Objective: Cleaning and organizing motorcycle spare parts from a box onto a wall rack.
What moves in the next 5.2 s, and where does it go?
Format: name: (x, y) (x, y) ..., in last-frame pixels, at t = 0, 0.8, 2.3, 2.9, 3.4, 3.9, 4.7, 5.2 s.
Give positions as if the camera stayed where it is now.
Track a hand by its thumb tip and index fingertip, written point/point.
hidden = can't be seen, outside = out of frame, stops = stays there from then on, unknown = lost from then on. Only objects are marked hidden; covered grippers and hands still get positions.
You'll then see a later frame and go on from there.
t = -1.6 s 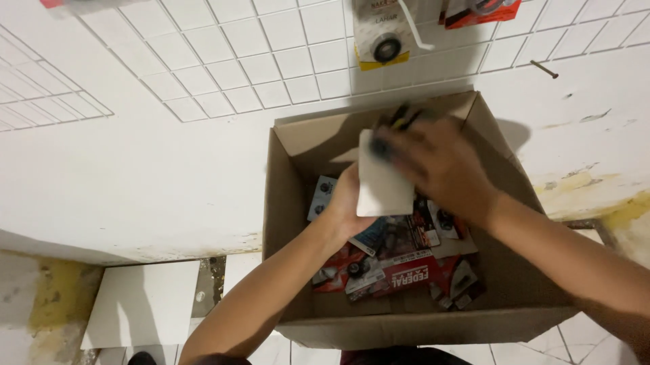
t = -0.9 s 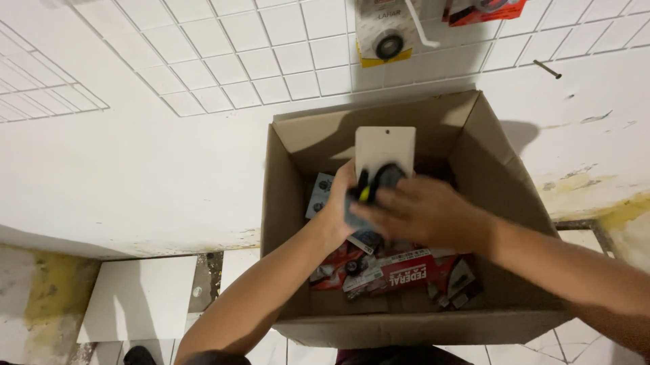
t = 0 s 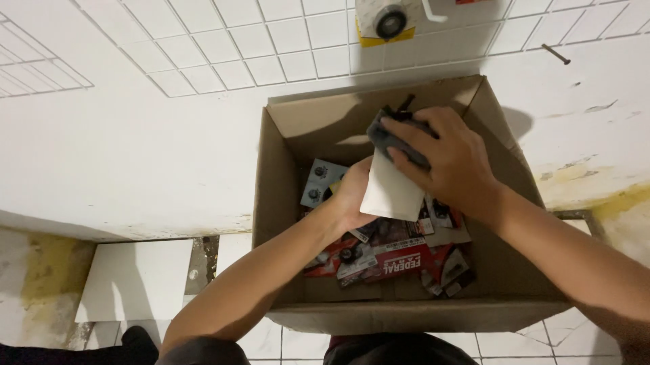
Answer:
red and black spare part blister pack with white back: (395, 180) (391, 172) (388, 159) (393, 178) (383, 176) (393, 158) (387, 160) (383, 160)
dark gray cloth with black and yellow trim: (398, 137) (404, 125) (370, 198) (402, 130) (386, 149) (380, 194) (379, 194) (400, 151)
left hand: (371, 143)/(392, 152) (370, 146)/(389, 154) (373, 153)/(388, 158) (377, 153)/(397, 155) (380, 149)/(400, 155) (380, 149)/(398, 160) (363, 148)/(377, 154) (382, 126)/(379, 123)
right hand: (392, 149)/(384, 122) (397, 137)/(391, 112) (372, 225)/(360, 208) (395, 143)/(395, 117) (388, 180)/(388, 155) (372, 218)/(373, 220) (381, 228)/(372, 221) (372, 195)/(392, 119)

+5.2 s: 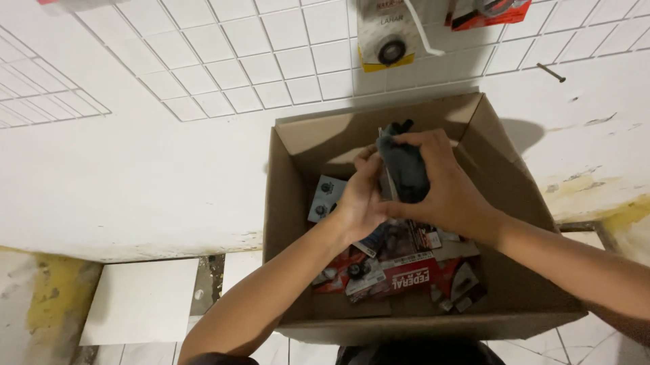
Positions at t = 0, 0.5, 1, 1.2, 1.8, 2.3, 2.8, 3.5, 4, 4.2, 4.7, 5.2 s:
red and black spare part blister pack with white back: (387, 174) (404, 136) (405, 170) (409, 159) (403, 157) (386, 149) (390, 147) (398, 152) (405, 163) (404, 166) (406, 187) (410, 180)
dark gray cloth with black and yellow trim: (404, 165) (471, 129) (413, 149) (451, 138) (431, 137) (433, 145) (403, 179) (396, 175) (396, 171) (433, 139) (411, 156) (418, 134)
left hand: (387, 141)/(382, 138) (377, 127)/(391, 123) (431, 199)/(429, 172) (421, 190)/(403, 141) (409, 179)/(390, 136) (361, 137)/(359, 134) (368, 144)/(386, 140) (381, 139)/(373, 139) (373, 145)/(391, 158) (381, 150)/(398, 144) (382, 146)/(414, 159) (383, 144)/(427, 170)
right hand: (378, 208)/(395, 135) (459, 135)/(462, 96) (408, 169)/(398, 141) (450, 148)/(445, 120) (422, 143)/(420, 129) (422, 145)/(423, 141) (391, 199)/(395, 186) (393, 202)/(395, 185) (390, 181)/(397, 175) (422, 142)/(431, 130) (401, 174)/(400, 169) (411, 142)/(413, 135)

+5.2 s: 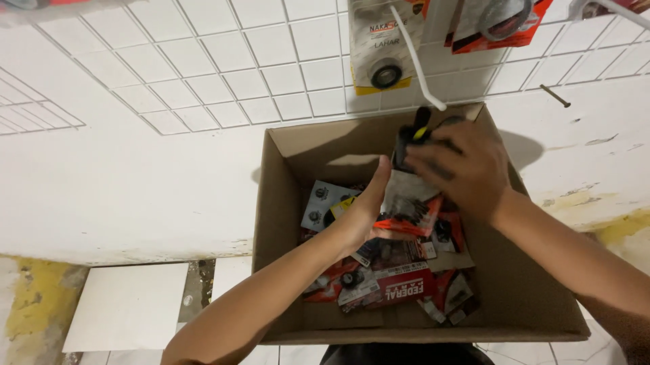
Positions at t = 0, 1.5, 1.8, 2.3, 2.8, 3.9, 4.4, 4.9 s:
red and black spare part blister pack with white back: (411, 197) (394, 181) (400, 187) (396, 178) (397, 183) (415, 200) (391, 170) (374, 153)
dark gray cloth with black and yellow trim: (420, 148) (407, 166) (405, 170) (418, 162) (427, 169) (421, 156) (441, 156) (431, 181)
left hand: (384, 160)/(429, 185) (378, 152)/(369, 154) (372, 161)/(404, 162) (376, 158)/(394, 157) (373, 156)/(401, 167) (403, 161)/(388, 160) (367, 134)/(361, 132) (339, 134)/(356, 138)
right hand: (414, 156)/(416, 148) (402, 174)/(405, 161) (389, 181)/(398, 168) (412, 160)/(412, 154) (422, 168)/(430, 169) (409, 164)/(411, 156) (424, 155)/(428, 153) (417, 177)/(421, 177)

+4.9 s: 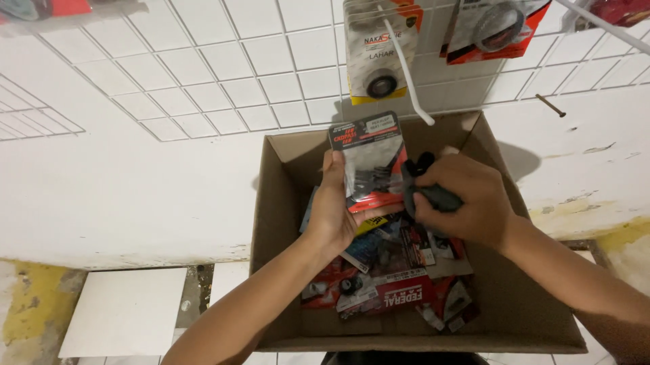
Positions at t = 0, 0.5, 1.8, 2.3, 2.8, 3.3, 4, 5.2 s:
red and black spare part blister pack with white back: (371, 162) (393, 162) (403, 194) (400, 189) (405, 205) (406, 212) (405, 215) (366, 171)
dark gray cloth with black and yellow trim: (427, 191) (398, 196) (424, 158) (433, 162) (419, 167) (427, 159) (427, 157) (408, 216)
left hand: (336, 144)/(354, 147) (370, 167)/(386, 150) (370, 150)/(372, 158) (368, 143)/(368, 145) (379, 164)/(384, 162) (391, 172)/(394, 154) (392, 153)/(401, 162) (350, 165)/(351, 166)
right hand: (412, 187)/(416, 187) (394, 222)/(392, 211) (419, 164)/(422, 157) (427, 159)/(432, 156) (410, 172)/(415, 168) (421, 161)/(427, 154) (418, 163)/(425, 153) (394, 207)/(397, 199)

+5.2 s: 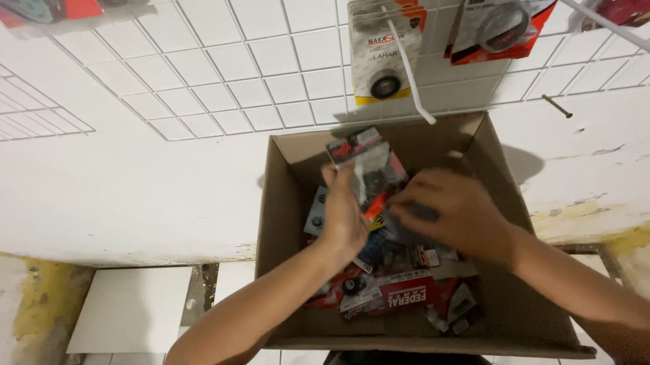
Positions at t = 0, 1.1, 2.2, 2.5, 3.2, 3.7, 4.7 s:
red and black spare part blister pack with white back: (368, 172) (393, 190) (405, 193) (390, 185) (405, 204) (403, 195) (391, 188)
dark gray cloth with black and yellow trim: (409, 217) (397, 195) (404, 208) (423, 186) (421, 168) (451, 175) (423, 179)
left hand: (352, 166)/(353, 168) (370, 157)/(402, 177) (372, 158)/(407, 181) (358, 141)/(367, 150) (387, 154)/(381, 177) (379, 152)/(385, 160) (382, 173)/(399, 188)
right hand: (395, 208)/(399, 200) (389, 197)/(395, 187) (392, 210)/(393, 203) (415, 179)/(420, 171) (415, 174)/(421, 168) (430, 175)/(429, 150) (405, 181)/(410, 144)

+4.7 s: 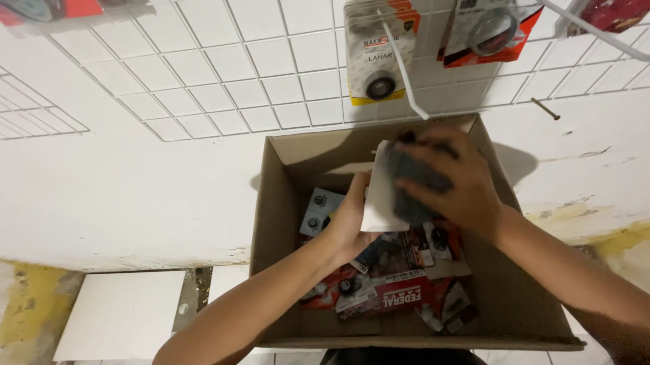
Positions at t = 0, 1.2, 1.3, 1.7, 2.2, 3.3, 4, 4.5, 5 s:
red and black spare part blister pack with white back: (386, 189) (385, 183) (385, 177) (379, 174) (375, 173) (384, 196) (369, 189) (379, 190) (394, 194)
dark gray cloth with black and yellow trim: (416, 178) (426, 168) (407, 187) (399, 186) (381, 208) (404, 164) (393, 192) (431, 192) (460, 137)
left hand: (377, 174)/(394, 189) (367, 169)/(377, 183) (369, 169)/(378, 180) (360, 149)/(382, 178) (353, 141)/(382, 169) (373, 168)/(396, 175) (364, 189)/(372, 171) (417, 216)/(344, 154) (408, 237)/(397, 199)
right hand: (399, 181)/(404, 145) (415, 171)/(413, 142) (407, 209)/(399, 203) (400, 202)/(393, 184) (380, 234)/(366, 218) (394, 171)/(391, 136) (394, 162)/(398, 135) (385, 185)/(397, 190) (439, 171)/(458, 108)

